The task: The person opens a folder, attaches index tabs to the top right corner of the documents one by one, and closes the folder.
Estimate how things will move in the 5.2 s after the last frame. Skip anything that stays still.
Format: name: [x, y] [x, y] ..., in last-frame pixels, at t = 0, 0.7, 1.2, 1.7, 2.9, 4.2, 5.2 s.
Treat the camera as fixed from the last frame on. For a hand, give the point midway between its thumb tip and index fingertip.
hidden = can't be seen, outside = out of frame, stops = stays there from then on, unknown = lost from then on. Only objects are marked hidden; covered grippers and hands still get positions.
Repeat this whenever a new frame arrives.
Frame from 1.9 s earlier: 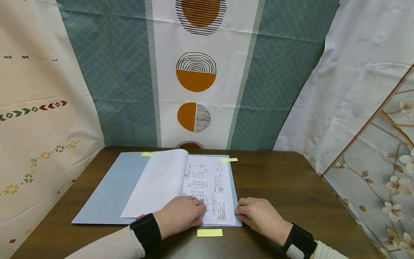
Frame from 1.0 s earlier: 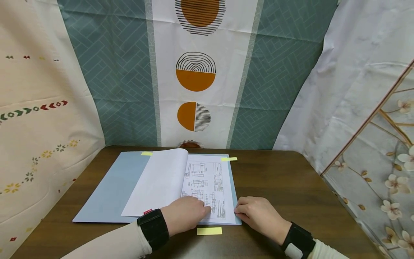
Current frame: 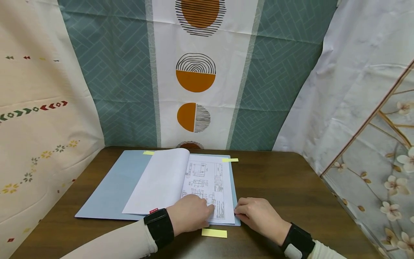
white technical drawing page: [209, 188] [208, 186] [208, 184] [208, 181] [182, 178] [161, 185] [160, 184]
left hand: [206, 219] [213, 218] [213, 213] [212, 203] [165, 198] [148, 208] [149, 204]

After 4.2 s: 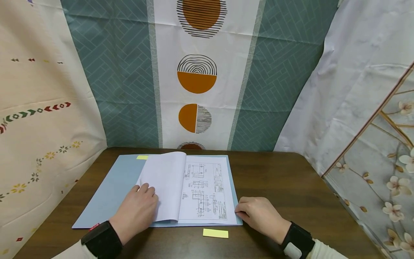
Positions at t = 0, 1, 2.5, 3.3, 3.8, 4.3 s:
left hand: [150, 208] [151, 204] [196, 210] [210, 235] stops

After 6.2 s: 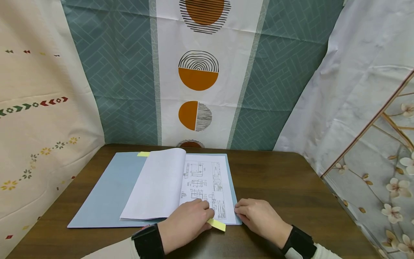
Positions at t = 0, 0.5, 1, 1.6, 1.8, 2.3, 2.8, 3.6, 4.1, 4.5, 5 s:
yellow index tab pad: [217, 224] [212, 204] [211, 198] [211, 199] [211, 199] [209, 199] [209, 201] [210, 205] [213, 206] [213, 206] [213, 211]
left hand: [209, 226] [204, 208] [205, 202] [206, 203] [206, 204] [206, 205] [207, 206] [207, 208] stops
right hand: [235, 216] [230, 204] [217, 202] [216, 204] [216, 204] [217, 204] [218, 204] [215, 206] [216, 203] [218, 200] [218, 199]

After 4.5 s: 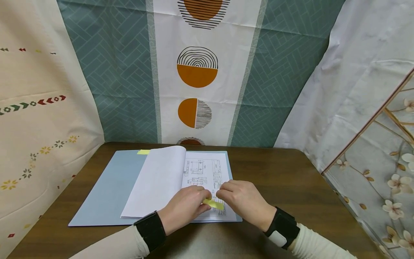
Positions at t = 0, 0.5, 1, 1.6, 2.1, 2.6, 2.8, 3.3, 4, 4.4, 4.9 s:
yellow index tab pad: [213, 204] [213, 208] [210, 209] [211, 225] [210, 230] stops
single yellow index tab: [212, 198] [213, 196] [214, 195] [218, 193] [218, 193] [219, 193] [219, 193] [221, 190] [224, 170] [224, 160] [223, 157]
left hand: [208, 207] [207, 209] [205, 210] [205, 226] [201, 233] [201, 235] [202, 229] [195, 198] stops
right hand: [218, 198] [218, 197] [224, 194] [228, 195] [228, 196] [229, 196] [229, 196] [230, 193] [231, 169] [228, 159] [225, 155]

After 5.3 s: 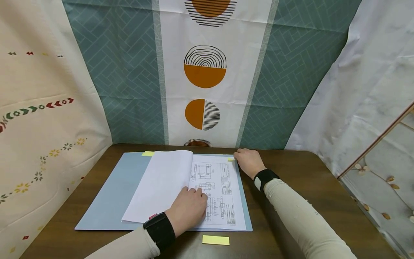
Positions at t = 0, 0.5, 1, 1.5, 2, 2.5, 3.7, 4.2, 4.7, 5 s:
left hand: [201, 205] [201, 205] [200, 205] [219, 180] [231, 170] [230, 169] [232, 170] [228, 168] stops

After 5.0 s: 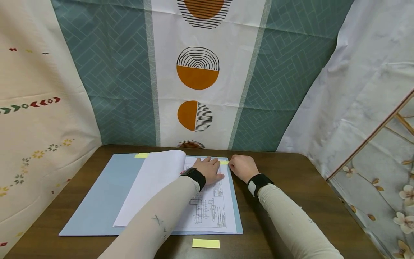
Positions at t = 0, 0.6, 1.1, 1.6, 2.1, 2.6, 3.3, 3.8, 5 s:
white technical drawing page: [208, 195] [208, 195] [208, 195] [208, 195] [208, 195] [206, 195] [206, 193] [206, 188] [207, 186]
left hand: [220, 169] [214, 186] [209, 217] [208, 229] [206, 230] [207, 230] [209, 224] [206, 214] [205, 206]
right hand: [228, 166] [229, 181] [234, 205] [235, 220] [235, 226] stops

